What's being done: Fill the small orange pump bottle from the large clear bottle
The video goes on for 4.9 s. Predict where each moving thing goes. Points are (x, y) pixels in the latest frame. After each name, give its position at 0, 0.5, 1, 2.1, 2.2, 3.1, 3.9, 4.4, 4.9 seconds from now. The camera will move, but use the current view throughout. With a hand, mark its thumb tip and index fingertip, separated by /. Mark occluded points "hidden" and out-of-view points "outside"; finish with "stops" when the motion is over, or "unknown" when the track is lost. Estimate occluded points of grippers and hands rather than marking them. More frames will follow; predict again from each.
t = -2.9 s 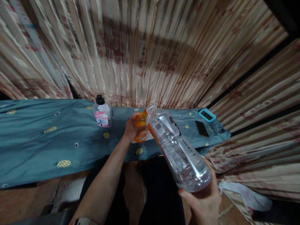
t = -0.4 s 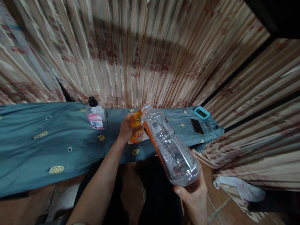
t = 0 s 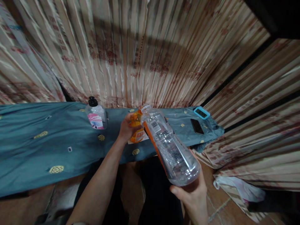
right hand: (167, 183)/(186, 153) (170, 179)/(188, 153) (166, 181)/(187, 152) (167, 180)/(186, 153) (167, 180)/(186, 153) (170, 179)/(186, 153) stops

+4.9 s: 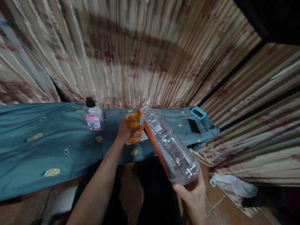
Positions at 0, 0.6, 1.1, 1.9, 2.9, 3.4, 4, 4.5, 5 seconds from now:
right hand: (170, 178)/(185, 154) (173, 178)/(186, 153) (176, 178)/(186, 154) (174, 176)/(186, 154) (174, 180)/(184, 155) (174, 180)/(185, 154) (176, 178)/(186, 154) (180, 173)/(186, 152) (180, 173)/(186, 154)

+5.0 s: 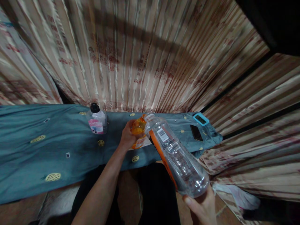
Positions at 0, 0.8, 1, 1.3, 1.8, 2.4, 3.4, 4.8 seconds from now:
right hand: (184, 188)/(190, 165) (180, 193)/(188, 163) (177, 194)/(187, 163) (178, 193)/(187, 162) (178, 193)/(188, 164) (180, 190)/(189, 163) (178, 194)/(188, 169) (182, 190)/(187, 169)

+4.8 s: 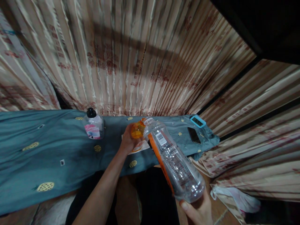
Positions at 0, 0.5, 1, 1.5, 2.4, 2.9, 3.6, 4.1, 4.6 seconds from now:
right hand: (181, 195)/(186, 172) (183, 196)/(186, 173) (181, 194)/(187, 171) (181, 193)/(187, 170) (177, 196)/(187, 169) (179, 195)/(192, 164) stops

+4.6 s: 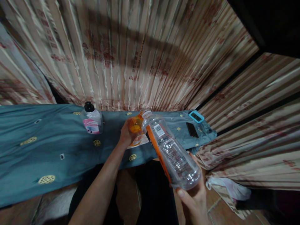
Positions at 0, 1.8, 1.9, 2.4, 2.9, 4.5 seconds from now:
right hand: (175, 184)/(189, 157) (180, 189)/(184, 158) (182, 190)/(184, 158) (182, 186)/(185, 159) stops

